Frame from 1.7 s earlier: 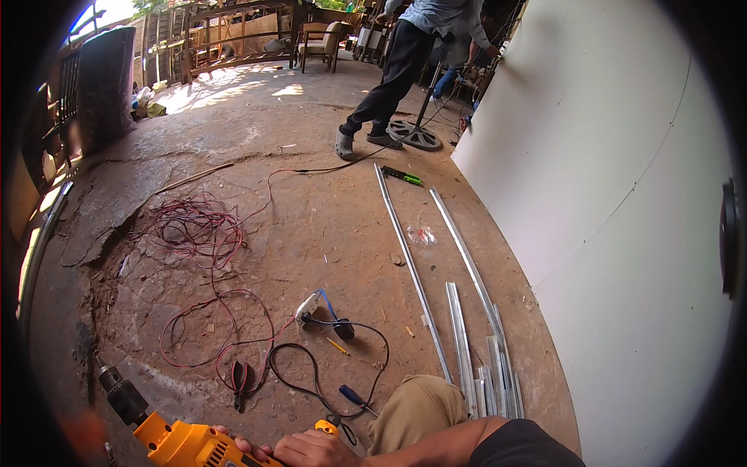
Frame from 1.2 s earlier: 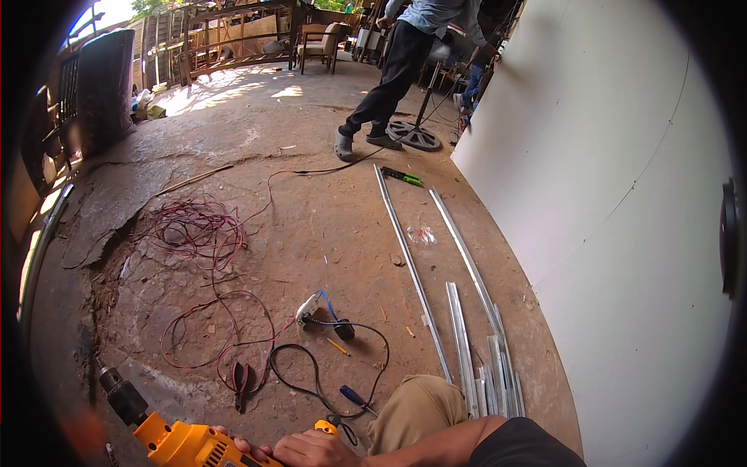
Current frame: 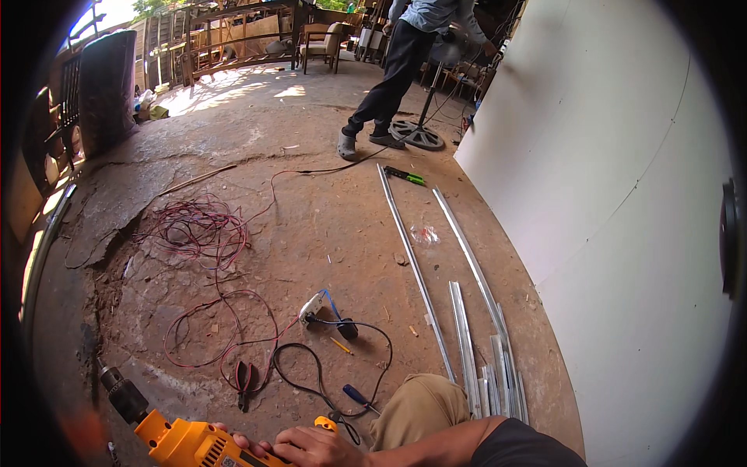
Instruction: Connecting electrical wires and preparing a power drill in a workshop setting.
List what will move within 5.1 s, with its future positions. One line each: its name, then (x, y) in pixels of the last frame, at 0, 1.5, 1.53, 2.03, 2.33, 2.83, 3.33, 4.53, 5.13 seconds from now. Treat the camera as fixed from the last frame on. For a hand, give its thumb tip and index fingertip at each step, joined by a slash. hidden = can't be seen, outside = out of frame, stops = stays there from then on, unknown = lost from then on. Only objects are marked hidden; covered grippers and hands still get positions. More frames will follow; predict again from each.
left hand: outside/(221, 424) outside/(209, 414) outside/(208, 414) outside/(204, 415) outside/(207, 416) outside/(206, 417) outside/(202, 415) outside/(207, 422) outside/(213, 425)

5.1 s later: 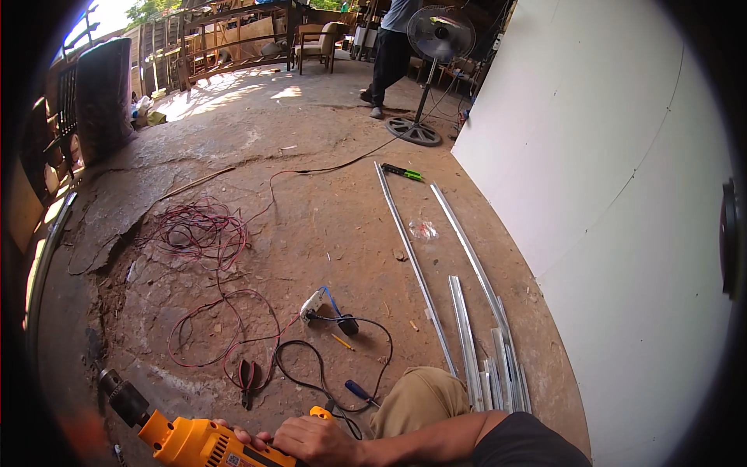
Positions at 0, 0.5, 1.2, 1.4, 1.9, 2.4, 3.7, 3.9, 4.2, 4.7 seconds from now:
yellow power drill: (212, 447) (215, 450) (216, 450) (217, 451) (211, 450) (218, 462) (271, 461) (299, 461) (307, 453) (302, 453)
left hand: outside/(214, 418) outside/(219, 420) outside/(220, 423) outside/(220, 423) outside/(216, 421) outside/(217, 421) outside/(262, 432) outside/(286, 438) outside/(275, 426) outside/(272, 429)
right hand: (290, 464)/(284, 450) (290, 465)/(282, 449) (289, 465)/(280, 449) (289, 466)/(279, 449) outside/(294, 460) outside/(290, 457) (299, 449)/(286, 432) (301, 452)/(284, 430) (301, 457)/(284, 428) (303, 463)/(284, 431)

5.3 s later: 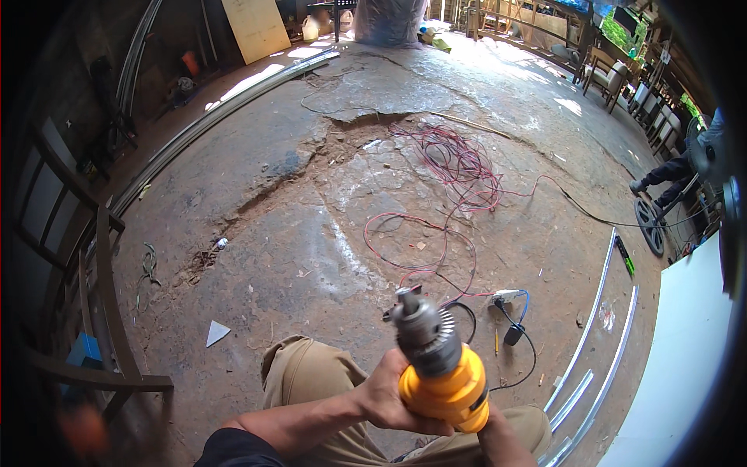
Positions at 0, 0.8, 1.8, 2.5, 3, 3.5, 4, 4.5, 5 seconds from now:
yellow power drill: (446, 386) (447, 363) (441, 388) (445, 367) (451, 364) (439, 345) (434, 331) (431, 345) (439, 354)
left hand: (444, 435)/(463, 344) (458, 408)/(454, 331) (437, 424)/(457, 362) (458, 394)/(446, 326) (463, 391)/(451, 326) (458, 376)/(445, 316) (441, 342)/(434, 294) (377, 302)/(405, 274) (396, 330)/(417, 290)
right hand: (432, 408)/(426, 358) (439, 399)/(419, 370) (430, 384)/(416, 336) (436, 374)/(425, 353) (433, 377)/(429, 353) (423, 390)/(424, 363) (432, 401)/(434, 357) (424, 397)/(425, 372) (429, 401)/(434, 368)

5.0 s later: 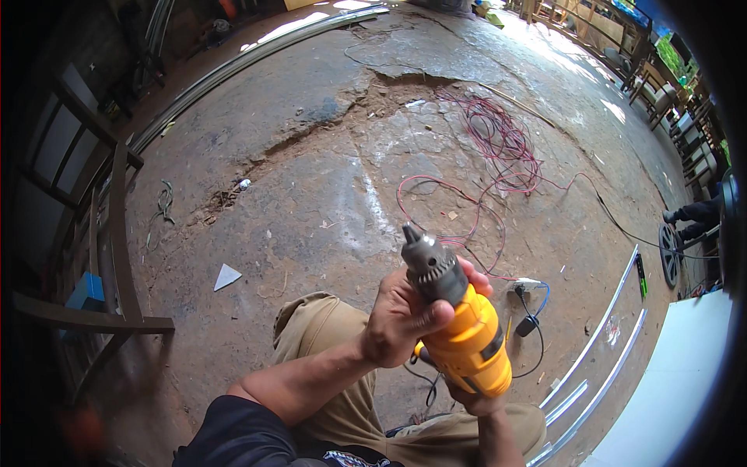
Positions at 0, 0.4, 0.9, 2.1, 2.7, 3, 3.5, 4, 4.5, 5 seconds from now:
left hand: (443, 312)/(467, 268) (436, 306)/(469, 269) (424, 323)/(460, 261) (409, 278)/(443, 251) (413, 281)/(458, 231) (403, 280)/(454, 227) (380, 260)/(448, 237) (349, 248)/(446, 237) (351, 257)/(443, 237) (348, 255)/(444, 237)
right hand: (437, 382)/(450, 348) (451, 370)/(472, 336) (446, 376)/(463, 343) (442, 367)/(474, 331) (449, 372)/(481, 335) (450, 373)/(479, 336) (449, 377)/(472, 342) stops

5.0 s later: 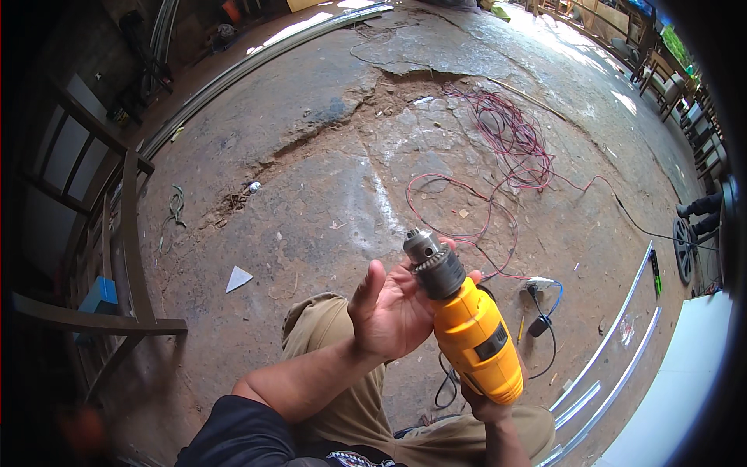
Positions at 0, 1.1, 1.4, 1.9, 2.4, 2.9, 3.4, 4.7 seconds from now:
yellow power drill: (476, 339) (481, 347) (483, 346) (482, 342) (476, 345) (479, 355) (474, 363) (486, 350)
left hand: (350, 259)/(449, 240) (361, 272)/(466, 255) (431, 307)/(457, 240) (410, 266)/(453, 231) (410, 291)/(456, 238) (398, 291)/(459, 241) (411, 357)/(464, 289) (379, 305)/(477, 273)
right hand: (459, 380)/(481, 345) (459, 384)/(475, 356) (459, 390)/(472, 365) (455, 388)/(467, 365) (455, 390)/(466, 369) (450, 390)/(480, 353) (453, 382)/(468, 351) (451, 389)/(461, 352)

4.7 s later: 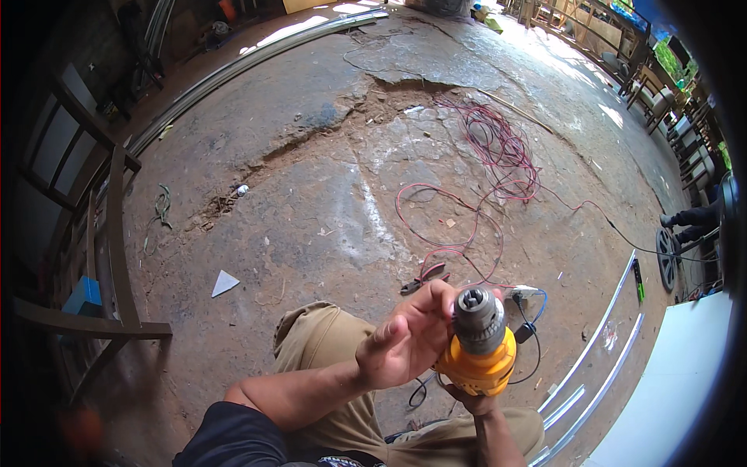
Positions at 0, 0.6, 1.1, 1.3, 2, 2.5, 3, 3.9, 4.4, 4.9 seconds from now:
yellow power drill: (479, 356) (473, 350) (472, 347) (473, 345) (473, 345) (468, 340) stops
left hand: (387, 316)/(474, 285) (395, 308)/(468, 269) (396, 308)/(464, 266) (399, 307)/(460, 264) (431, 299)/(443, 246) (418, 279)/(441, 242) (418, 284)/(436, 239) (425, 290)/(448, 244) (417, 283)/(444, 243) (419, 280)/(442, 243)

